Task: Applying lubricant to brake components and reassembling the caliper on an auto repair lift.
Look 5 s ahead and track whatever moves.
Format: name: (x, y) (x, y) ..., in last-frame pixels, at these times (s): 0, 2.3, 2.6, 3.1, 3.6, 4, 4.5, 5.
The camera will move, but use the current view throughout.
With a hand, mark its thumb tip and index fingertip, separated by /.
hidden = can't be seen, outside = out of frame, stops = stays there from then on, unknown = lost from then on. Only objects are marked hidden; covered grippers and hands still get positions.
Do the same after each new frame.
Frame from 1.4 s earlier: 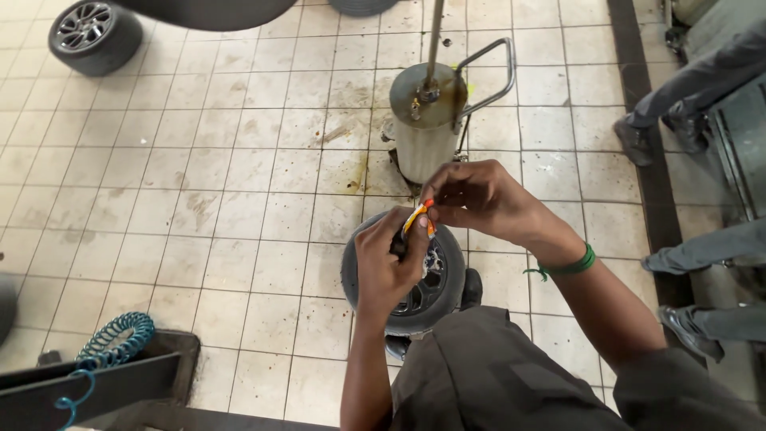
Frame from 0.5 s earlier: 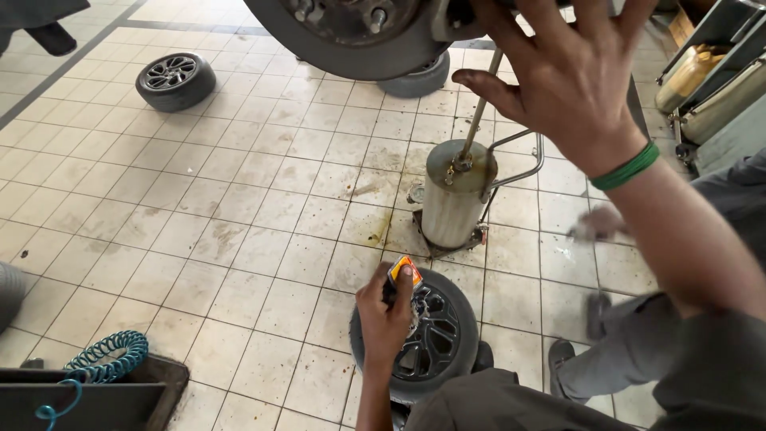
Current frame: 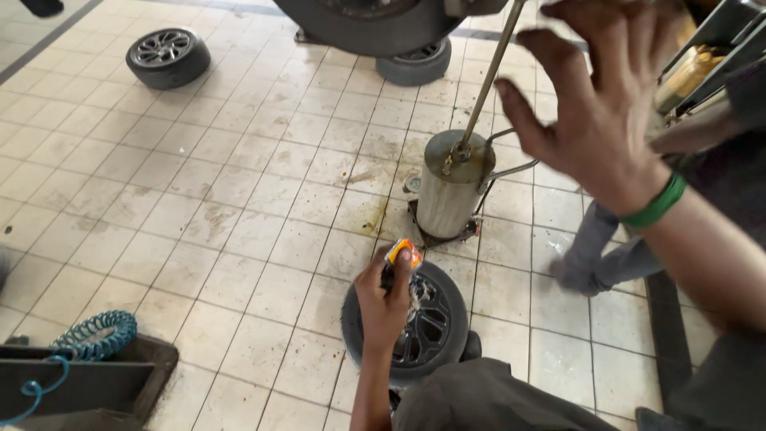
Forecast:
orange grease sachet: (403, 253) (400, 272) (342, 250) (420, 204) (425, 235) (432, 221) (431, 218) (501, 123)
crumpled white and dark cotton rag: (410, 299) (414, 314) (374, 271) (452, 227) outside outside outside outside
left hand: (405, 252)/(410, 252) (399, 270)/(400, 270) (343, 250)/(345, 236) (418, 206)/(423, 198) (421, 237)/(424, 218) (430, 222)/(435, 218) (430, 218)/(437, 215) (506, 121)/(501, 114)

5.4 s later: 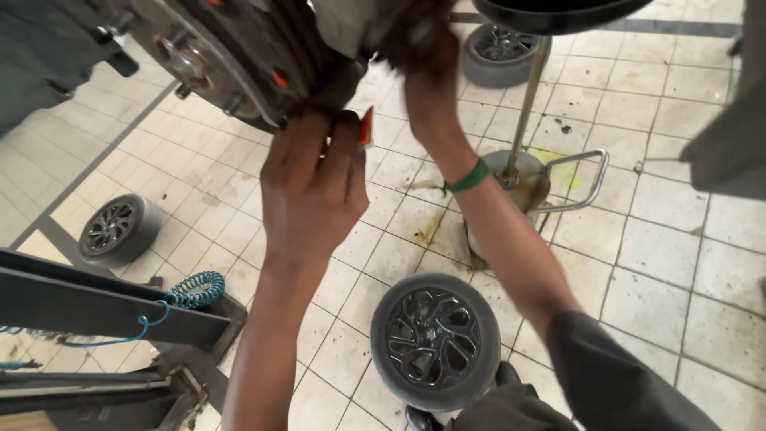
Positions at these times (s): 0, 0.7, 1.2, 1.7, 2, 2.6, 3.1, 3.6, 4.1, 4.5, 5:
orange grease sachet: (365, 127) (365, 95) (368, 125) (356, 115) (368, 120) (349, 205) (310, 255) (330, 274) (333, 265) (295, 275) (362, 257)
crumpled white and dark cotton rag: (393, 50) (389, 57) (388, 86) (379, 56) (384, 76) (366, 229) (354, 284) (370, 305) (368, 300) (337, 295) (384, 283)
metal caliper slide pin: hidden hidden hidden hidden hidden hidden hidden hidden hidden (383, 119) (405, 269)
left hand: (356, 141)/(351, 118) (357, 116)/(353, 109) (361, 130)/(354, 124) (353, 127)/(348, 123) (369, 125)/(361, 120) (353, 204)/(356, 193) (301, 255)/(324, 254) (325, 274)/(343, 274) (326, 262)/(344, 265) (292, 278)/(314, 280) (356, 253)/(363, 256)
right hand: (405, 36)/(403, 25) (402, 41)/(396, 53) (360, 55)/(359, 57) (381, 18)/(375, 24) (379, 24)/(381, 16) (400, 189)/(362, 213) (378, 40)/(359, 40) (375, 39)/(358, 38) (385, 15)/(390, 39) (403, 94)/(403, 118) (406, 265)/(396, 257)

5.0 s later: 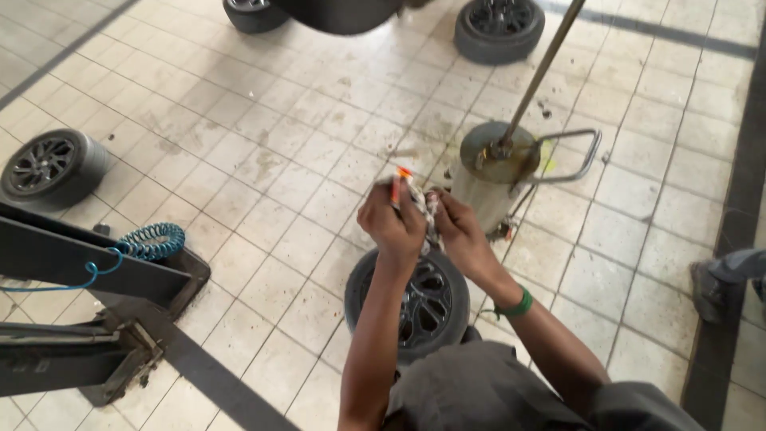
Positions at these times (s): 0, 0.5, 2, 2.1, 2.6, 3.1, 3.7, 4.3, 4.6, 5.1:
orange grease sachet: (400, 183) (386, 177) (384, 200) (367, 200) (396, 214) (411, 236) (420, 243) stops
crumpled white and dark cotton rag: (421, 213) (415, 208) (412, 230) (406, 235) (418, 246) (430, 285) (427, 296) (416, 309) stops
metal caliper slide pin: (432, 206) (438, 203) (434, 244) (433, 241) (431, 228) (436, 239) hidden hidden hidden hidden
left hand: (395, 177)/(399, 183) (383, 181)/(394, 185) (384, 202)/(399, 209) (366, 202)/(384, 209) (384, 216)/(393, 214) (410, 238)/(422, 242) (423, 243)/(424, 246) (425, 252)/(426, 251) stops
right hand: (435, 201)/(421, 194) (430, 205)/(435, 192) (437, 269)/(425, 254) (429, 268)/(425, 253) (431, 242)/(429, 232) (440, 245)/(440, 235) (434, 254)/(433, 246) (436, 252)/(430, 238) (433, 257)/(425, 246) (433, 256)/(431, 243)

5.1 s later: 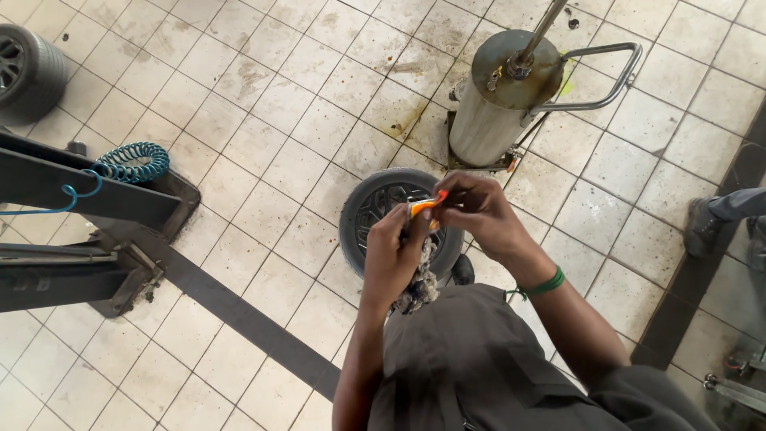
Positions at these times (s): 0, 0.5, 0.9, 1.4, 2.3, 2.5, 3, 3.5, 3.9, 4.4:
orange grease sachet: (423, 206) (441, 169) (464, 157) (442, 198) hidden hidden hidden hidden (432, 205) (435, 227)
crumpled white and dark cotton rag: (419, 281) (431, 304) (416, 290) (398, 278) (406, 291) stops
metal caliper slide pin: hidden (432, 237) (436, 223) (394, 205) (411, 209) (411, 209) (409, 206) (407, 201) (408, 201) (416, 203)
left hand: (425, 214)/(426, 214) (444, 244)/(422, 205) (419, 232)/(422, 224) (387, 220)/(396, 229) (408, 226)/(405, 221) (404, 225)/(410, 226) (389, 218)/(410, 228) (404, 219)/(404, 217) (407, 223)/(398, 212) (405, 226)/(400, 217)
right hand: (438, 216)/(435, 202) (448, 183)/(450, 163) (466, 173)/(473, 141) (457, 201)/(439, 163) (450, 212)/(415, 200) (448, 215)/(416, 205) (451, 207)/(419, 203) (452, 197)/(431, 184) (456, 204)/(432, 171) (448, 236)/(423, 202)

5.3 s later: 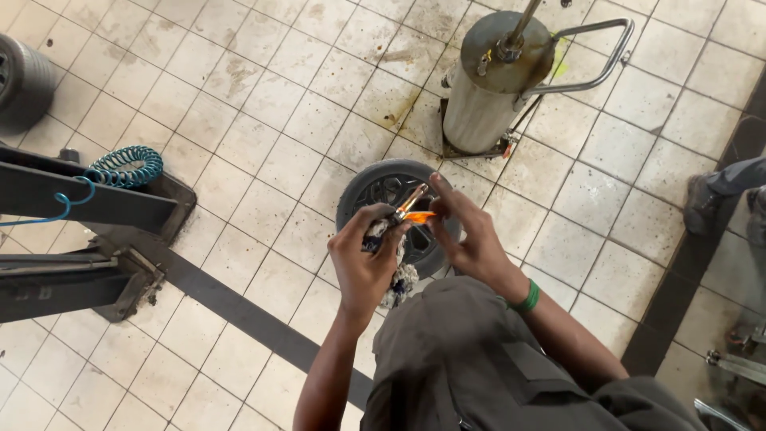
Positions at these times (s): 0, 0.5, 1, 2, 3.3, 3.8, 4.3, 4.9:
orange grease sachet: (419, 217) (421, 212) (415, 207) hidden outside outside outside (350, 128)
crumpled white and dark cotton rag: (401, 278) (388, 264) (412, 274) (430, 248) (314, 31) (303, 30) (327, 106) (359, 179)
metal caliper slide pin: (410, 200) (398, 197) (420, 209) (425, 183) hidden hidden hidden hidden
left hand: (407, 221)/(394, 207) (390, 215)/(380, 199) (411, 227)/(400, 209) (413, 204)/(412, 191) outside outside (284, 14)/outside (330, 138)/(326, 128)
right hand: (430, 223)/(428, 176) (434, 219)/(453, 166) (429, 219)/(446, 169) (434, 197)/(448, 170) outside outside (411, 91)/(411, 36) (365, 195)/(368, 186)

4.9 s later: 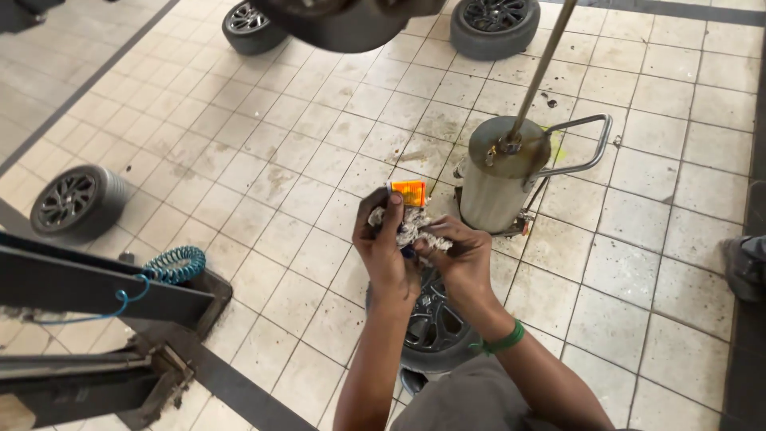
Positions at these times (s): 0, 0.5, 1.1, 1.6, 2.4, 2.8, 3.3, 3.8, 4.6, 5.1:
orange grease sachet: (408, 193) (370, 204) (403, 195) (428, 212) (418, 218) (422, 226) (438, 222) (441, 231) (456, 237) (443, 233)
crumpled white and dark cotton rag: (413, 230) (397, 239) (387, 227) (418, 254) (424, 268) (419, 279) (437, 282) (433, 277) (441, 286) (440, 287)
left hand: (395, 200)/(391, 195) (363, 219)/(359, 213) (388, 196)/(384, 188) (412, 221)/(412, 213) (420, 239)/(417, 237) (413, 242)/(415, 245) (433, 244)/(431, 239) (436, 253)/(430, 252) (450, 264)/(447, 257) (437, 252)/(442, 248)
right hand: (415, 246)/(419, 237) (405, 248)/(405, 245) (449, 224)/(401, 242) (435, 228)/(435, 220) (436, 224)/(432, 219) (441, 244)/(432, 228) (440, 235)/(436, 231) (439, 245)/(435, 236) (441, 249)/(439, 243) (447, 247)/(441, 240)

